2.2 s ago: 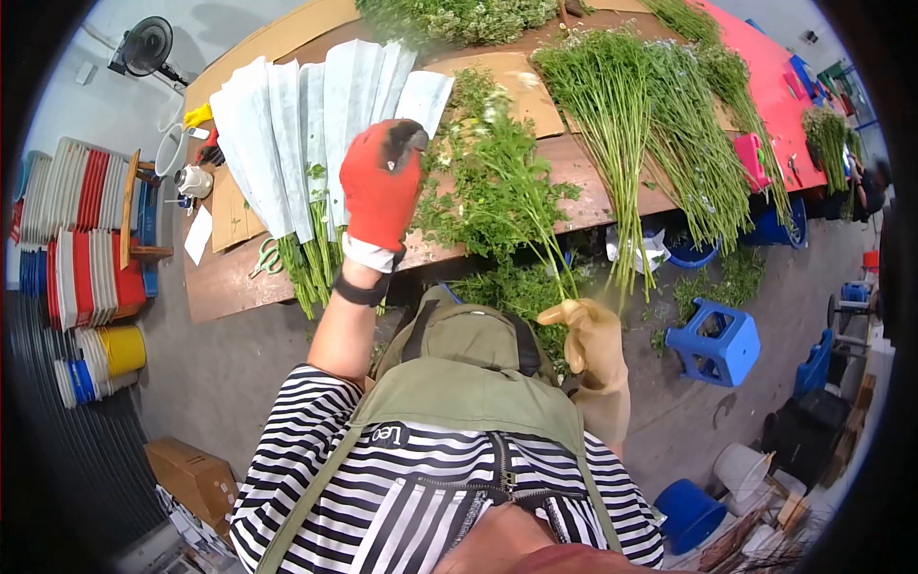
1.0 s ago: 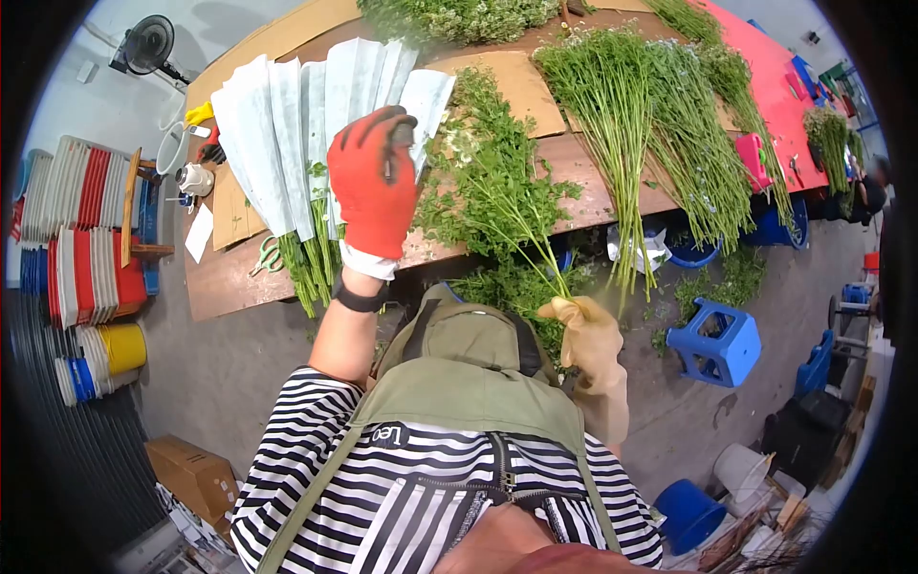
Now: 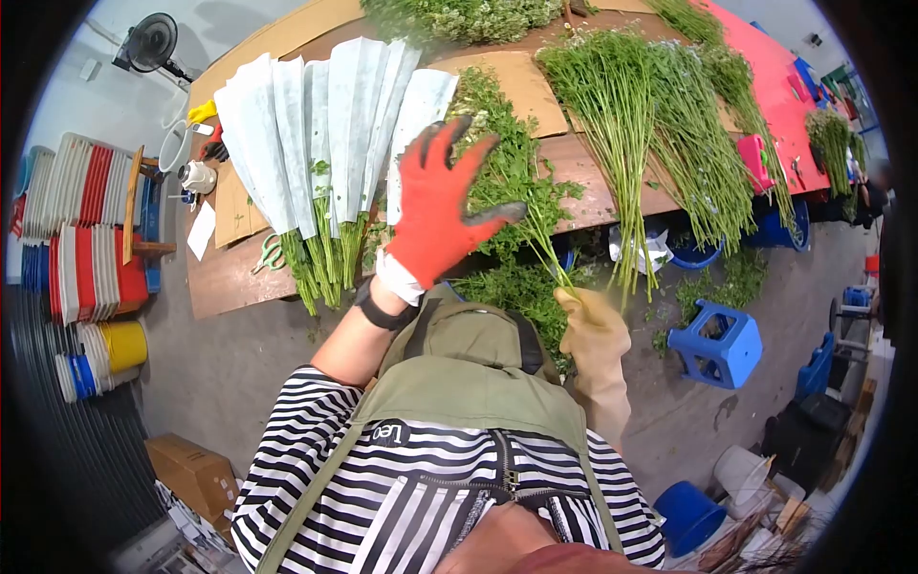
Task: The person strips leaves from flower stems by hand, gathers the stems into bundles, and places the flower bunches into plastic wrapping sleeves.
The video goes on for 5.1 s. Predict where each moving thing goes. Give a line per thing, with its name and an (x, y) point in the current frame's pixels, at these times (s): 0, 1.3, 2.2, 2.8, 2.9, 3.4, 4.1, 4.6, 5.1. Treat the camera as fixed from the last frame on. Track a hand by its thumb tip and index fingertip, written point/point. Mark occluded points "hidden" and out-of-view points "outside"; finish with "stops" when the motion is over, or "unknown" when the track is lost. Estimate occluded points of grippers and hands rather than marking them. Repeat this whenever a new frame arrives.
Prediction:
trimmed daisy stem: (528, 218) (530, 259) hidden hidden hidden hidden hidden hidden hidden
leafy daisy stem: (508, 175) (508, 175) (508, 175) (522, 161) (527, 151) (485, 140) (501, 169) (471, 185) (476, 204)
left hand: (500, 195)/(497, 151) (530, 251)/(552, 227) (407, 154)/(422, 148) (410, 202)/(422, 197) (415, 203)/(427, 196) (379, 124)/(398, 125) (508, 151)/(505, 137) (466, 130)/(484, 137) (415, 108)/(429, 118)
right hand: (569, 312)/(566, 295) (558, 306)/(557, 300) (652, 249)/(652, 257) (539, 264)/(546, 265) (551, 252)/(552, 253) (566, 289)/(558, 296) (491, 234)/(525, 196) (533, 205)/(520, 199) (590, 249)/(586, 244)

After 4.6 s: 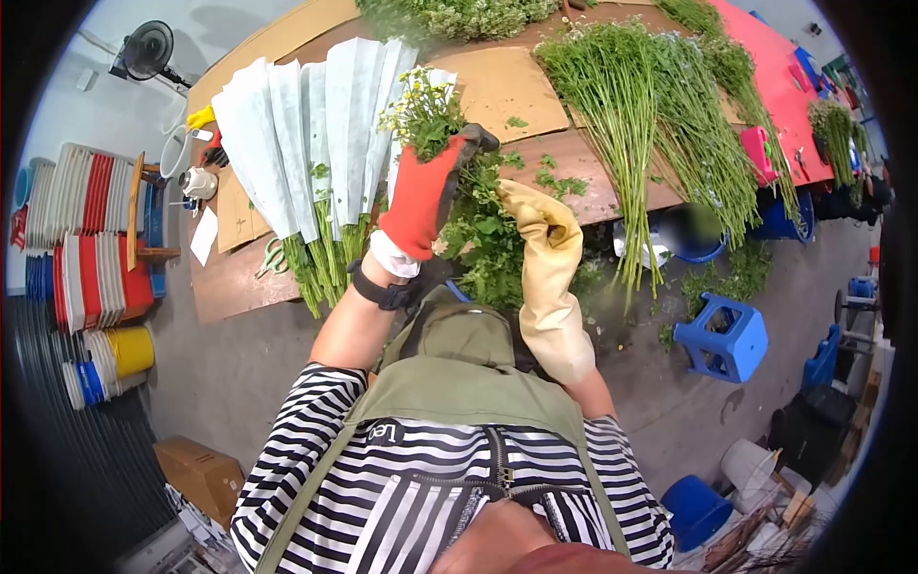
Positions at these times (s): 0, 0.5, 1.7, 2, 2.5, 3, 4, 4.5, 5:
leafy daisy stem: (466, 194) (475, 209) (471, 225) (476, 224) (487, 234) (356, 252) (463, 204) (493, 207) (391, 209)
left hand: (462, 132)/(481, 139) (410, 111)/(425, 121) (420, 134)/(433, 161) (433, 131)/(440, 120) (501, 198)/(496, 166) (411, 158)/(400, 125) (356, 115)/(396, 115) (400, 128)/(431, 137) (261, 112)/(274, 123)
right hand: (532, 208)/(520, 202) (592, 249)/(588, 244) (614, 231)/(599, 241) (574, 265)/(589, 265) (495, 258)/(489, 256) (516, 271)/(505, 269) (526, 297)/(563, 249) (561, 236)/(536, 230) (636, 280)/(627, 296)

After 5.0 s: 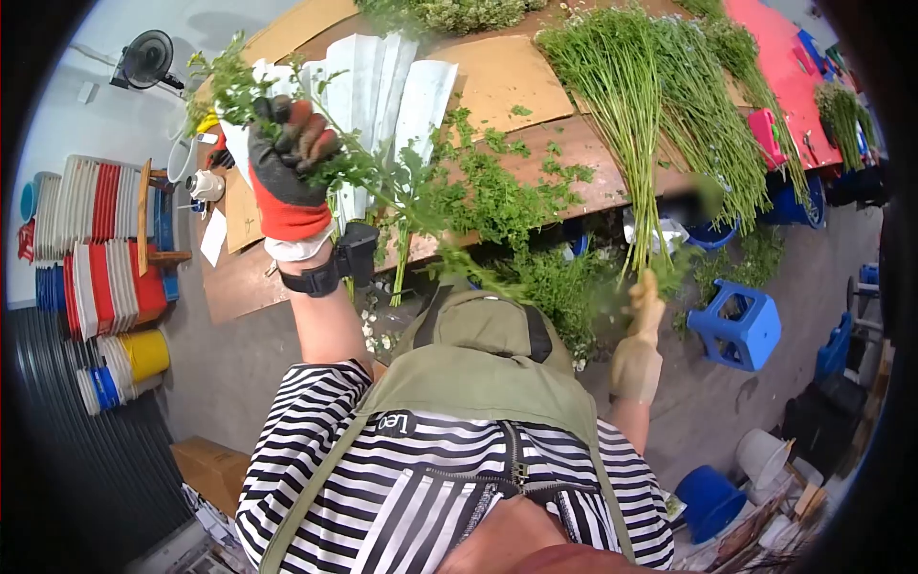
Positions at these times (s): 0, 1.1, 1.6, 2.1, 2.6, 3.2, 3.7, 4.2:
leafy daisy stem: (394, 201) (399, 195) (471, 154) (467, 154) (402, 161) (465, 162) (536, 144) (553, 152)
left hand: (258, 112)/(271, 122) (283, 104)/(305, 112) (478, 135)/(499, 146) (456, 129)/(492, 129) (317, 108)/(348, 93) (432, 122)/(471, 115) (522, 186)/(511, 151) (529, 194)/(504, 133)
right hand: (646, 266)/(637, 283) (623, 243)/(622, 248) (485, 200)/(490, 199) (539, 235)/(521, 178) (515, 271)/(520, 267) (512, 238)/(512, 229) (559, 224)/(545, 244) (578, 248)/(578, 237)

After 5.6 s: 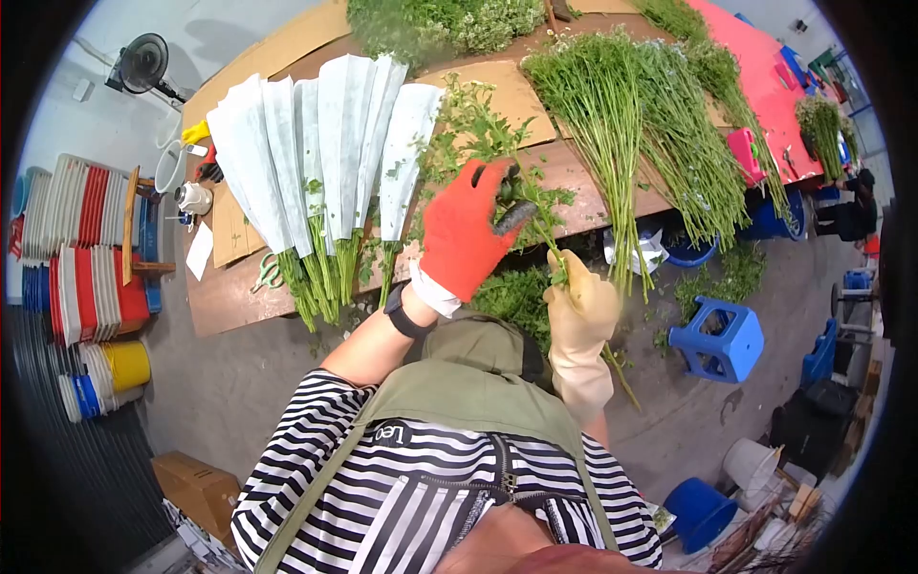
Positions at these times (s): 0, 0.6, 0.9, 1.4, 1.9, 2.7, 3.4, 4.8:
leafy daisy stem: (524, 194) (560, 192) (558, 195) (535, 192) (513, 209) (514, 214) (563, 314) (564, 298)
left hand: (521, 211)/(510, 171) (385, 150)/(385, 140) (437, 200)/(442, 176) (484, 198)/(470, 168) (453, 171)/(443, 150) (459, 180)/(448, 159) (541, 332)/(568, 279) (550, 306)/(560, 267)
right hand: (553, 291)/(565, 256) (579, 285)/(583, 272) (578, 286)/(581, 272) (565, 295)/(566, 279) (549, 307)/(548, 292) (543, 293)/(540, 300) (547, 314)/(539, 298) (577, 305)/(604, 270)

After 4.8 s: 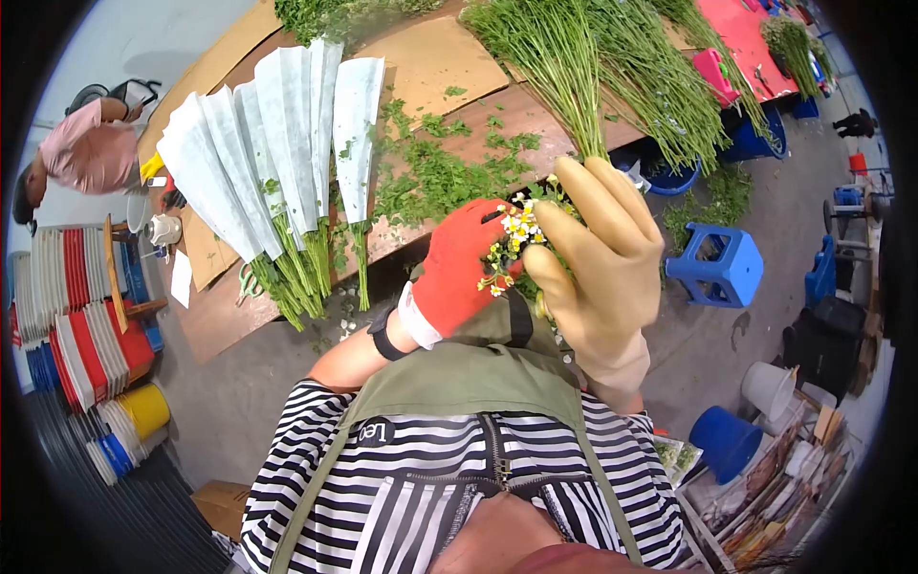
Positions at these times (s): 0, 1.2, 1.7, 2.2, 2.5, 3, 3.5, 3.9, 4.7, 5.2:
leafy daisy stem: (528, 251) (541, 287) (532, 291) (530, 275) (521, 277) (532, 288) (518, 266) (516, 268) (526, 288) (528, 266)
left hand: (520, 260)/(521, 217) (518, 286)/(537, 249) (511, 286)/(529, 243) (503, 279)/(519, 240) (505, 277)/(503, 235) (511, 285)/(520, 246) (502, 270)/(501, 232) (503, 275)/(501, 233) (512, 284)/(522, 240) (489, 275)/(514, 237)
right hand: (540, 258)/(562, 213) (610, 234)/(563, 246) (515, 275)/(535, 222) (651, 276)/(585, 271) (509, 266)/(536, 223) (532, 265)/(542, 252) (527, 256)/(559, 217) (506, 265)/(532, 218) (541, 258)/(540, 245) (563, 224)/(565, 188)

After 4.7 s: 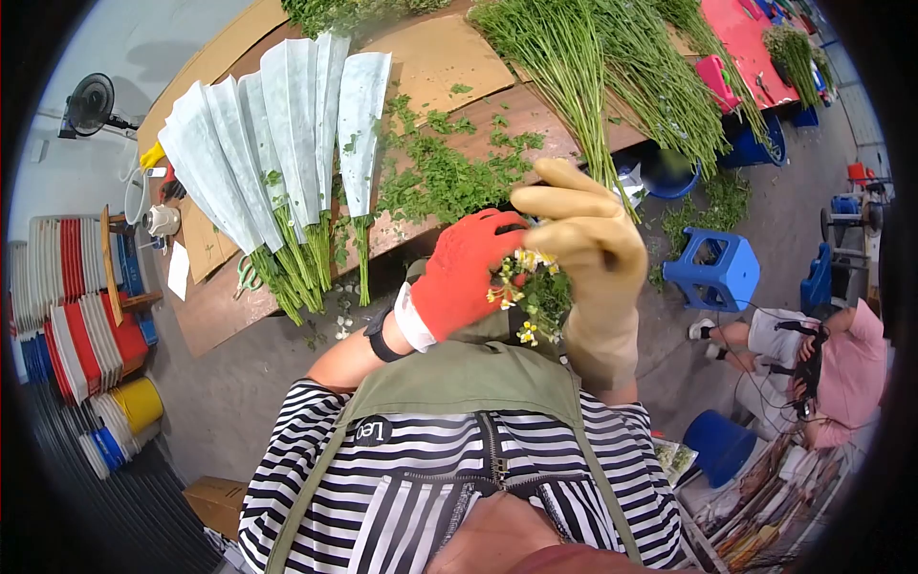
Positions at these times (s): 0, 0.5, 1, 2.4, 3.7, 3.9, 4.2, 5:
leafy daisy stem: (538, 280) (540, 258) (529, 270) (416, 146) hidden hidden hidden hidden
bundle of long stripped green stems: (568, 69) (568, 69) (568, 69) (568, 69) (568, 69) (568, 69) (568, 69) (569, 91)
clump of loose green leaves: (453, 178) (453, 178) (453, 178) (453, 178) (453, 178) (461, 92) (468, 74) hidden
left hand: (521, 278)/(533, 233) (499, 268)/(526, 229) (502, 269)/(514, 229) (420, 143)/(439, 164) (419, 200)/(384, 183) (424, 185)/(389, 175) (474, 170)/(457, 144) (494, 176)/(486, 142)
right hand: (559, 248)/(556, 236) (576, 217)/(579, 182) (536, 267)/(532, 223) (492, 260)/(496, 245) (528, 168)/(541, 157) (529, 147)/(547, 130) (493, 161)/(493, 151) (595, 173)/(622, 154)

